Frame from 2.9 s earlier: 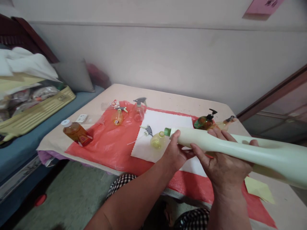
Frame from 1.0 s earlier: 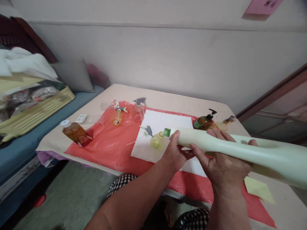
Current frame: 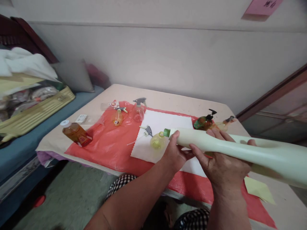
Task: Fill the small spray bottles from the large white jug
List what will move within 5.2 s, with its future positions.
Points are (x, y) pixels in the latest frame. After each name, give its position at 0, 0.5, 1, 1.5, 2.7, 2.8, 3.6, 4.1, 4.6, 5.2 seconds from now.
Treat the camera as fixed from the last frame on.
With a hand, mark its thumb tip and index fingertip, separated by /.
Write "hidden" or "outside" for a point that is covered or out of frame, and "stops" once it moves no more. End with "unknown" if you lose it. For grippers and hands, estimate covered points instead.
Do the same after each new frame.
large white jug with green spout: (241, 152) (241, 152) (241, 152) (240, 151) (241, 152) (241, 152) (241, 151) (236, 147) (211, 136) (193, 127)
left hand: (178, 131)/(188, 133) (178, 131)/(187, 132) (178, 131)/(187, 133) (178, 131)/(188, 133) (178, 131)/(188, 133) (178, 131)/(188, 133) (178, 131)/(187, 133) (183, 131)/(187, 133) (167, 125)/(166, 125) (148, 134)/(148, 132)
right hand: (193, 143)/(208, 128) (192, 143)/(207, 128) (191, 143)/(207, 129) (192, 143)/(207, 128) (191, 144)/(207, 129) (191, 143)/(206, 129) (192, 144)/(206, 129) (210, 141)/(217, 138) unknown

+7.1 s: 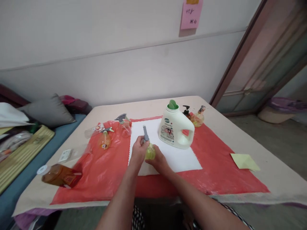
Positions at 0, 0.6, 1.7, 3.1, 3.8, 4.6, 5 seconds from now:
clear yellow spray bottle: (150, 152) (151, 147) (152, 154) (219, 131) (208, 128) stops
grey trigger spray head with tube: (146, 135) (134, 129) (138, 125) (251, 106) (215, 116) stops
clear yellow spray bottle: (105, 141) (105, 141) (105, 141) (105, 141) (105, 141) (105, 141) (101, 136)
grey trigger spray head with tube: (106, 130) (106, 130) (106, 130) (106, 130) (106, 130) (106, 130) (101, 124)
left hand: (150, 141)/(147, 139) (139, 133)/(138, 131) (139, 131)/(143, 131) (153, 134)/(152, 133) (154, 134)/(154, 134) (110, 140)/(100, 135) (102, 137)/(94, 135)
right hand: (147, 160)/(149, 147) (150, 157)/(157, 141) (160, 148)/(149, 151) (212, 132)/(220, 124) unknown

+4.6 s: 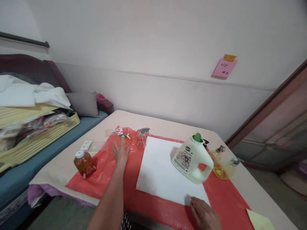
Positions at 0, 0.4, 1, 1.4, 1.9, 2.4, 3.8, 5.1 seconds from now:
clear yellow spray bottle: (122, 143) (123, 139) (186, 155) (177, 180) (173, 179) (173, 182) (173, 170) (165, 168)
grey trigger spray head with tube: (124, 135) (125, 128) (205, 138) (175, 148) (165, 150) (164, 149) (132, 138) (149, 154)
left hand: (130, 145)/(123, 138) (126, 141)/(119, 136) (181, 168)/(172, 148) (178, 158)/(179, 156) (177, 155)/(176, 157) (174, 156)/(173, 159) (137, 138)/(135, 140) (163, 149)/(163, 150)
right hand: (191, 204)/(188, 201) (188, 202)/(185, 201) (189, 161)/(187, 149) (183, 190)/(173, 164) (177, 183)/(174, 165) (177, 189)/(170, 171) (172, 180)/(175, 167) (191, 157)/(197, 155)

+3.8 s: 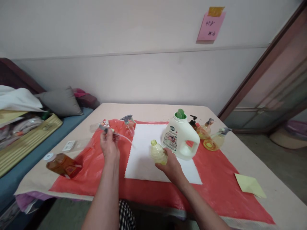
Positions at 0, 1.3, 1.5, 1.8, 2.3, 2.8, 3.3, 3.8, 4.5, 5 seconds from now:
large white jug with green spout: (179, 137) (179, 135) (180, 135) (196, 142) (213, 157) (209, 157) (209, 157) stops
clear yellow spray bottle: (158, 153) (149, 153) stops
grey trigger spray head with tube: (106, 130) (132, 143) (136, 144) stops
left hand: (112, 129)/(112, 131) (142, 134)/(143, 136) (164, 144)/(163, 143) (180, 145)/(165, 135) (168, 139)/(171, 140) (166, 140)/(170, 140) (165, 141)/(170, 141) stops
right hand: (158, 164)/(162, 150) (175, 136)/(183, 133) (183, 135)/(185, 133) (188, 145)/(202, 136) (187, 156)/(194, 142) (182, 156)/(191, 143) (181, 156)/(189, 144) (179, 155)/(188, 144) (179, 155)/(186, 143) (177, 157)/(185, 144)

